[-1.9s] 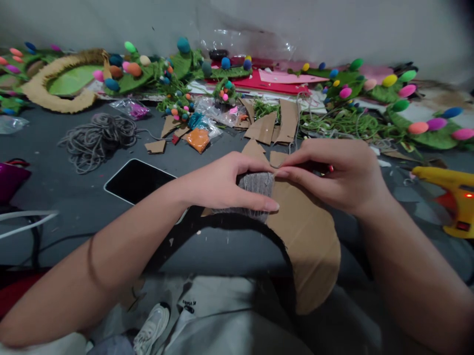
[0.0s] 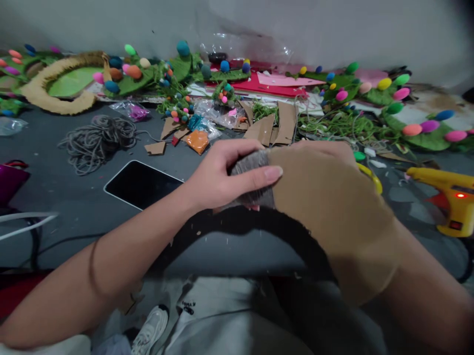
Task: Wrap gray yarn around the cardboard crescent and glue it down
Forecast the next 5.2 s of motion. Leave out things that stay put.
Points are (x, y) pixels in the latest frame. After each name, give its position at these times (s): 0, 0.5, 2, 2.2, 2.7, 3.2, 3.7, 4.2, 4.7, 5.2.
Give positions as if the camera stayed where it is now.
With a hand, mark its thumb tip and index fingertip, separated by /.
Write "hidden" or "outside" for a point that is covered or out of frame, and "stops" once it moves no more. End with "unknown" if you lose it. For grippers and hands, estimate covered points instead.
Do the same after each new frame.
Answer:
cardboard crescent with gray yarn wrapping: (322, 195) (315, 140) (281, 178) (294, 195) (301, 209) (283, 188) (233, 85) (256, 114) (300, 201) (293, 242)
gray yarn strand: (269, 171) (265, 167) (274, 181) (275, 182) (280, 172) (302, 158) (317, 150) (308, 160) (291, 178) (277, 197)
left hand: (286, 175)/(267, 178) (259, 133)/(258, 141) (271, 166)/(261, 174) (278, 175)/(267, 184) (279, 204)/(271, 194) (262, 184)/(257, 176) (215, 101)/(201, 105) (235, 122)/(221, 127) (281, 196)/(272, 188) (268, 228)/(271, 212)

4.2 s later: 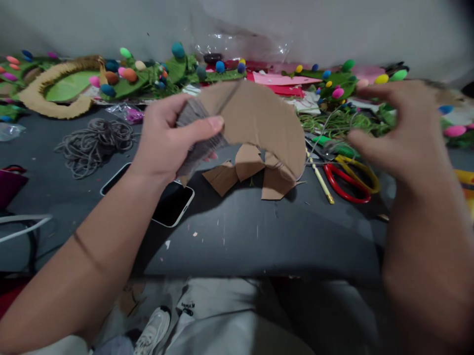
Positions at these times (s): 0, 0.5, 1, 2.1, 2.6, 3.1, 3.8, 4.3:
cardboard crescent with gray yarn wrapping: (248, 113) (294, 201) (288, 242) (290, 229) (301, 218) (288, 147) (251, 127) (277, 182)
gray yarn strand: (303, 159) (285, 178) (271, 197) (257, 170) (257, 162) (256, 170) (262, 152) (272, 170)
left hand: (227, 122)/(214, 128) (275, 196)/(266, 188) (263, 228)/(267, 212) (258, 187)/(252, 188) (261, 174)/(255, 164) (242, 139)/(241, 147) (225, 128)/(224, 138) (258, 163)/(254, 170)

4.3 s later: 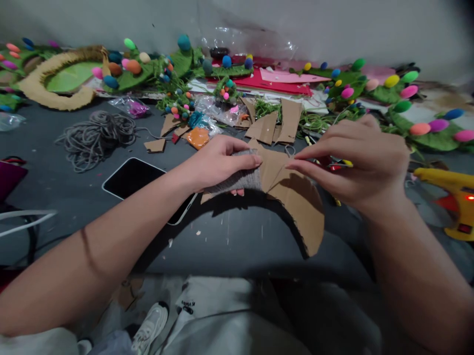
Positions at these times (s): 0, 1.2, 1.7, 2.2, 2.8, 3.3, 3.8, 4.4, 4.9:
cardboard crescent with gray yarn wrapping: (285, 182) (309, 239) (313, 207) (316, 158) (316, 141) (273, 124) (263, 127) (264, 137) (267, 138)
gray yarn strand: (281, 170) (276, 181) (273, 169) (269, 168) (264, 168) (267, 153) (278, 154) (279, 163) (279, 168)
left hand: (267, 162)/(261, 169) (278, 202)/(281, 201) (283, 192)/(268, 185) (264, 145)/(260, 144) (258, 137)/(258, 143) (244, 127)/(237, 139) (239, 128)/(231, 137) (244, 134)/(237, 142) (243, 134)/(239, 145)
right hand: (291, 172)/(299, 167) (279, 177)/(287, 175) (279, 172)/(285, 175) unknown

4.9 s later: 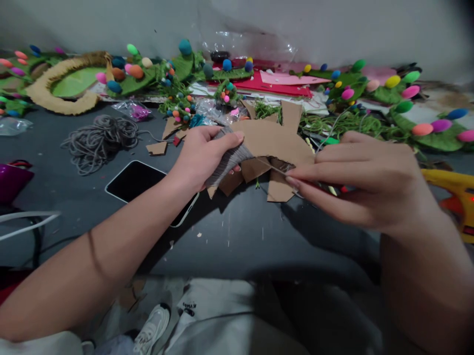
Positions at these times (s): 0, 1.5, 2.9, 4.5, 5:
cardboard crescent with gray yarn wrapping: (267, 140) (269, 165) (265, 161) (301, 227) (333, 192)
gray yarn strand: (278, 171) (273, 192) (261, 177) (267, 175) (267, 170)
left hand: (243, 136)/(239, 147) (251, 153)/(245, 156) (257, 156)/(251, 160) (269, 201)/(271, 196) (271, 159)/(264, 168)
right hand: (299, 184)/(295, 189) (297, 185)/(284, 154) (271, 182)/(270, 182) (270, 174)/(273, 178) unknown

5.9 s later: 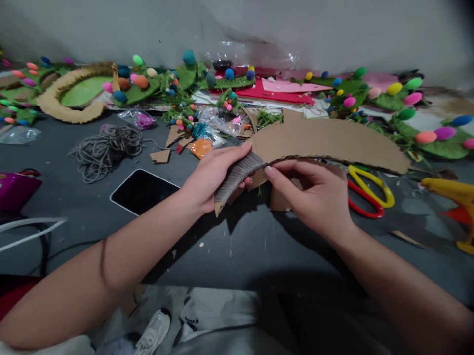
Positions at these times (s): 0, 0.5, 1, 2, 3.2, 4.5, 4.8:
cardboard crescent with gray yarn wrapping: (315, 140) (276, 140) (265, 152) (290, 223) (263, 194) (244, 186) (244, 186)
gray yarn strand: (264, 167) (265, 166) (261, 181) (267, 194) (286, 154) (275, 173) (274, 172)
left hand: (255, 143)/(255, 156) (250, 144)/(248, 152) (254, 151)/(247, 156) (275, 215)/(272, 201) (273, 165)/(268, 156) (264, 178)/(259, 155) (265, 176)/(258, 152)
right hand: (268, 173)/(265, 174) (273, 178)/(268, 172) (271, 186)/(266, 186) (269, 202)/(277, 198) (286, 151)/(299, 165) (275, 177)/(274, 182) (273, 173)/(273, 178)

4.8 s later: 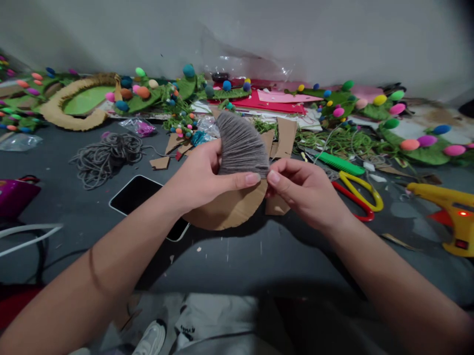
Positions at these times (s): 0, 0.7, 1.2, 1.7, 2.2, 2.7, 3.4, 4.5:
cardboard crescent with gray yarn wrapping: (241, 192) (229, 176) (243, 174) (245, 177) (248, 187) stops
gray yarn strand: (268, 178) (295, 182) stops
yellow hot glue gun: (450, 208) (450, 208) (432, 211) (421, 213) (358, 226) (350, 225) (348, 225) (461, 201)
left hand: (260, 183)/(254, 160) (248, 165)/(239, 149) (264, 178)/(248, 161) (268, 181)/(251, 164) (274, 190)/(265, 173) (277, 189)/(265, 173) (275, 189)/(264, 176) (270, 187)/(259, 171)
right hand: (267, 180)/(268, 184) (319, 291)/(332, 295) unknown

